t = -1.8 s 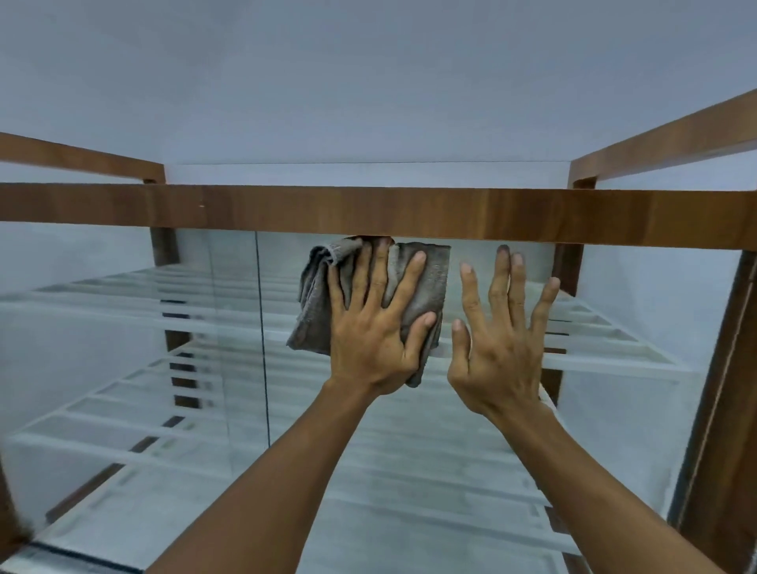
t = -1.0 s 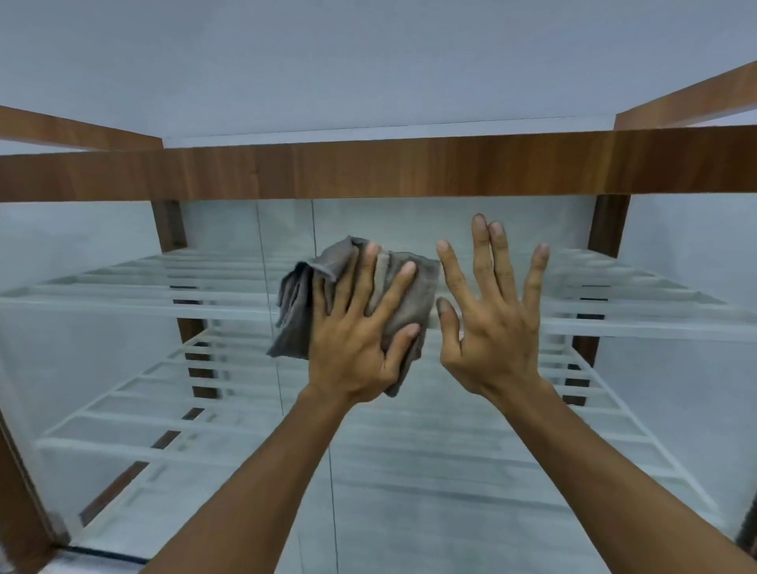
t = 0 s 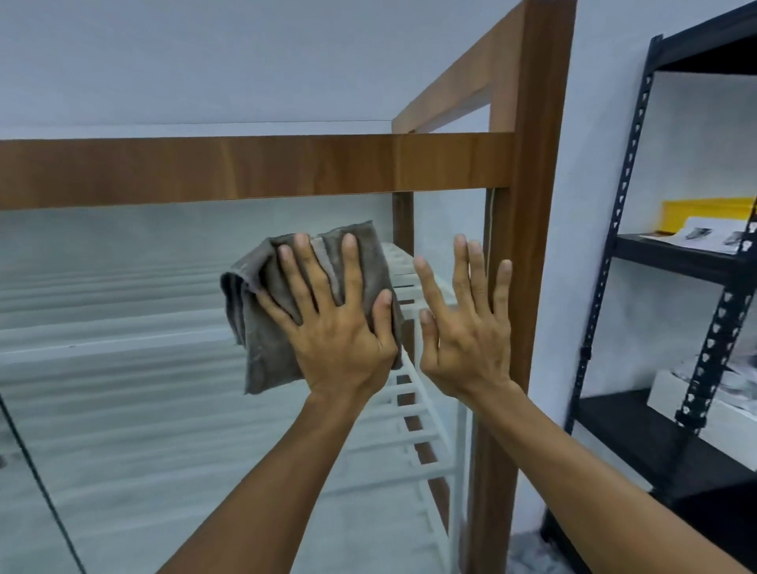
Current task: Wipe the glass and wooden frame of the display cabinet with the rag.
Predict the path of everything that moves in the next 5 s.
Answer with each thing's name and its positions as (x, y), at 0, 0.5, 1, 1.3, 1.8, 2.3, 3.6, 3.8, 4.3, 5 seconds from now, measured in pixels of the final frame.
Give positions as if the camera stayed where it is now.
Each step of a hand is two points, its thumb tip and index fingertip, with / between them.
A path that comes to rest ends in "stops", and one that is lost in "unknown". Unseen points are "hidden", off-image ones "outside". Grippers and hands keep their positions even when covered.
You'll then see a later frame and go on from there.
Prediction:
gray cleaning rag: (315, 304) (399, 308) (210, 322) (112, 334) (21, 368) (32, 374) (311, 321) (399, 309) (359, 349) (118, 396)
left hand: (379, 287)/(341, 237) (445, 310)/(443, 261) (277, 323)/(254, 264) (188, 328)/(145, 265) (102, 355)/(45, 289) (108, 364)/(47, 315) (382, 337)/(361, 281) (469, 338)/(464, 282) (419, 374)/(417, 322) (190, 398)/(156, 350)
right hand: (424, 298)/(428, 248) (461, 308)/(484, 253) (293, 319)/(308, 258) (224, 319)/(234, 256) (209, 350)/(197, 285) (180, 378)/(182, 322) (441, 384)/(460, 331) (472, 365)/(509, 331) (422, 399)/(443, 357) (211, 419)/(210, 371)

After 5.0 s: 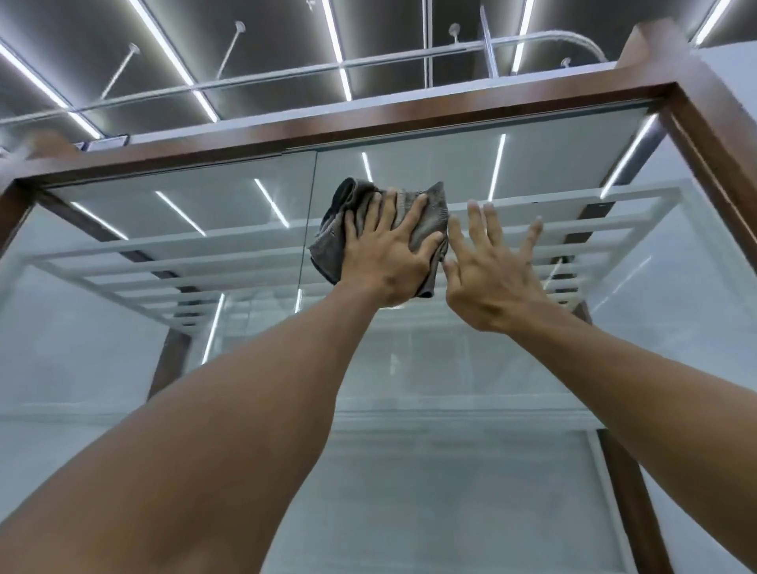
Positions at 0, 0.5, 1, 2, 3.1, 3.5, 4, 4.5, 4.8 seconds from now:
gray cleaning rag: (378, 237) (278, 275) (371, 264) (612, 232) (441, 278) (299, 306) (320, 306) (439, 321) (489, 294)
left hand: (434, 230)/(419, 190) (327, 258)/(301, 225) (435, 255)/(414, 212) (710, 230)/(672, 182) (503, 280)/(486, 231) (356, 300)/(339, 252) (378, 297)/(354, 253) (518, 324)/(492, 266) (574, 290)/(536, 239)
right hand: (446, 254)/(453, 209) (396, 256)/(403, 212) (456, 272)/(454, 225) (746, 263)/(754, 207) (521, 297)/(521, 248) (424, 305)/(437, 252) (432, 335)/(425, 279) (562, 339)/(554, 279) (640, 337)/(619, 276)

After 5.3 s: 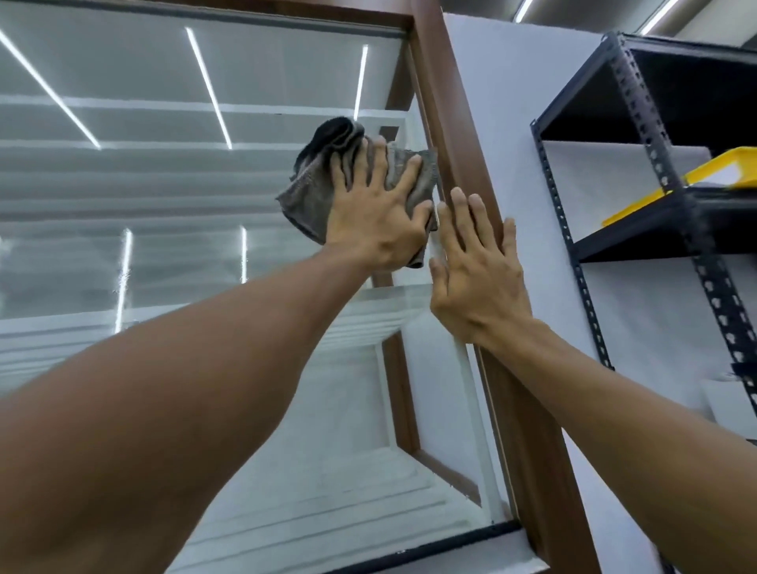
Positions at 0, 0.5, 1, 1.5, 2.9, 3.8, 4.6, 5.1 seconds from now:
gray cleaning rag: (358, 194) (354, 226) (218, 238) outside (299, 263) (278, 306) outside outside
left hand: (427, 198)/(413, 149) (412, 241)/(402, 189) (282, 248)/(271, 188) (39, 248)/(24, 181) (374, 264)/(353, 205) (338, 325)/(334, 261) outside outside
right hand: (434, 258)/(443, 201) (426, 266)/(437, 209) (295, 270)/(321, 212) (110, 278)/(138, 205) (402, 304)/(405, 248) (357, 340)/(377, 277) (40, 382)/(60, 300) (77, 396)/(82, 317)

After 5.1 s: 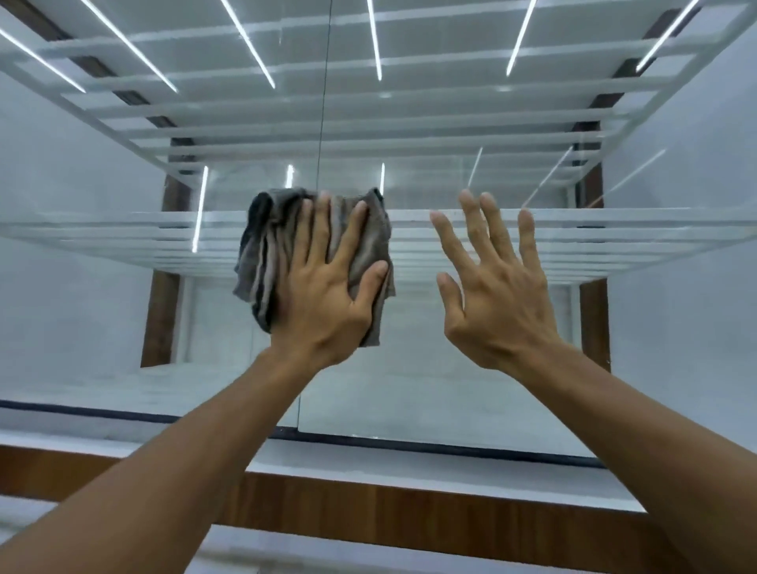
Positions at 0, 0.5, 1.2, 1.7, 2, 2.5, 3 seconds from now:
gray cleaning rag: (316, 263) (488, 265) outside (631, 311) (523, 311) (353, 296) (378, 322)
left hand: (376, 263)/(351, 203) (572, 277)/(554, 208) outside (718, 347)/(714, 272) (597, 340)/(589, 268) (411, 305)/(399, 242) (442, 331)/(423, 265)
right hand: (444, 273)/(445, 210) (605, 297)/(611, 233) outside (739, 354)/outside (615, 346)/(641, 279) (492, 325)/(509, 255) (490, 338)/(490, 271)

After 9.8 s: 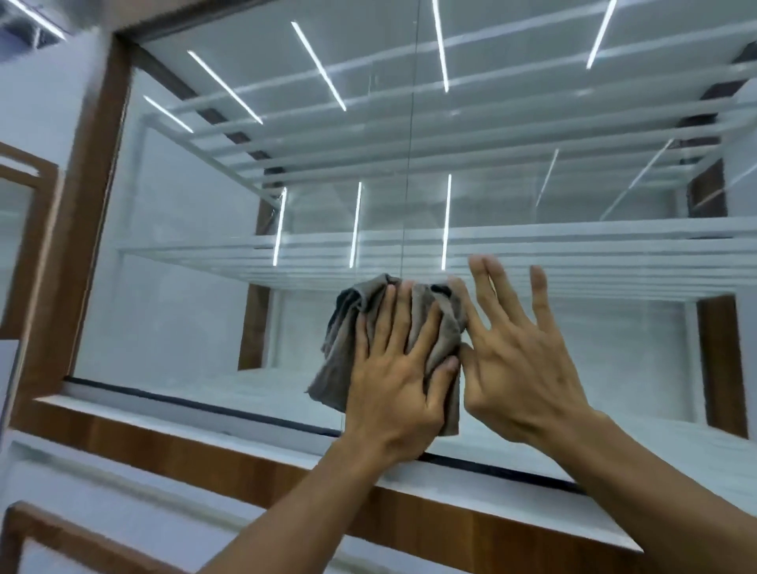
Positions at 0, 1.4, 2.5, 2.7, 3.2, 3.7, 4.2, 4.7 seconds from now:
gray cleaning rag: (388, 353) outside outside outside outside outside outside outside
left hand: (447, 356)/(427, 293) outside outside outside outside outside outside outside
right hand: (460, 339)/(462, 274) (453, 19)/outside outside outside outside outside outside outside

